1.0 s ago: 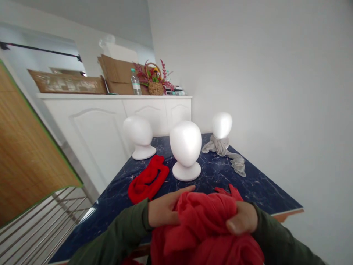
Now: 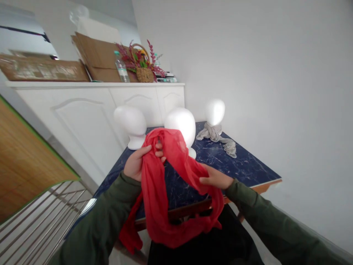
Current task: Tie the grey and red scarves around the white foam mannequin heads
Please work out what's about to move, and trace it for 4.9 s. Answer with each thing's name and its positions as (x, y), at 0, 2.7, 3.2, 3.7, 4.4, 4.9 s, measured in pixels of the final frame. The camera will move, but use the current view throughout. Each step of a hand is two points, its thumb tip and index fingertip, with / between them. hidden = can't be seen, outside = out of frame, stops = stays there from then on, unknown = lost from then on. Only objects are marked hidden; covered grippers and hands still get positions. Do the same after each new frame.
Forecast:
coral pink scarf: (174, 158) (173, 166) (177, 164) (176, 163) (207, 150) (220, 147)
bright red scarf: (130, 227) (130, 227) (130, 227) (130, 227) (130, 227) (155, 167)
white foam mannequin head: (181, 127) (181, 127) (177, 132) (178, 134) (205, 123) (224, 125)
right hand: (198, 180)/(189, 168) (181, 161)/(179, 164) (190, 156)/(190, 159) (188, 159)/(191, 153) (218, 142)/(216, 140) (227, 146)/(231, 143)

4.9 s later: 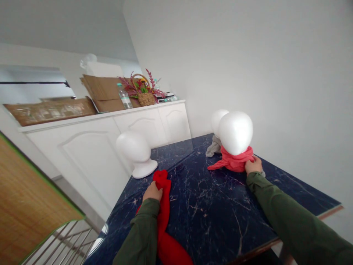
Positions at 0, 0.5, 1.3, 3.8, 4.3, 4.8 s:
bright red scarf: (163, 206) (169, 205) (183, 205) (216, 193) (218, 185) (218, 192)
white foam mannequin head: (135, 150) (135, 150) (135, 150) (135, 150) (135, 148) (152, 155)
left hand: (160, 188)/(155, 183) (169, 182)/(166, 176) (156, 180)/(153, 177) (149, 168)/(133, 169) (152, 162)/(135, 163) (169, 174)/(157, 170)
right hand: (247, 161)/(251, 157) (232, 169)/(239, 156) (211, 165)/(210, 167) (206, 175)/(207, 175) (206, 173)/(206, 173) (207, 171)/(208, 173)

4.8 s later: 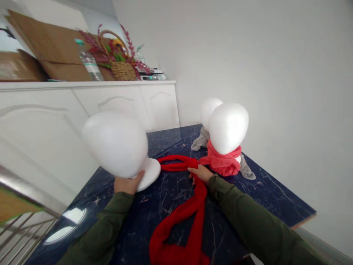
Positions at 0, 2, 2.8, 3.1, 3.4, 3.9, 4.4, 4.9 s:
bright red scarf: (196, 199) (190, 218) outside outside (160, 263) (155, 241) (126, 248) outside
white foam mannequin head: (119, 147) (155, 170) (155, 170) (155, 170) (155, 170) (134, 181) (130, 180) (131, 180)
left hand: (142, 172)/(127, 166) (89, 196)/(91, 190) (172, 261)/(179, 242) (168, 249)/(173, 245) (141, 229)/(141, 232) (99, 251)/(112, 213) (132, 233)/(136, 208) (109, 264)/(111, 256)
right hand: (188, 169)/(189, 171) (188, 181)/(187, 182) outside/(167, 222) outside/(165, 250) (190, 234)/(192, 233) (202, 220)/(203, 217) (172, 209)/(170, 199) outside

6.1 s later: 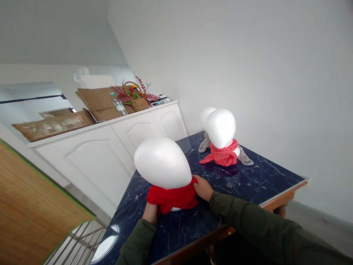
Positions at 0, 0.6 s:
bright red scarf: (172, 198) (181, 176)
white foam mannequin head: (164, 165) (179, 145)
right hand: (193, 184)/(190, 178) (196, 165)/(190, 166)

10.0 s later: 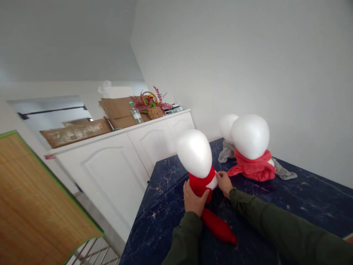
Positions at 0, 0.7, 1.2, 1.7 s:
left hand: (206, 190)/(189, 180) (188, 188)/(191, 186) (174, 189)/(174, 185) (168, 190)/(163, 188)

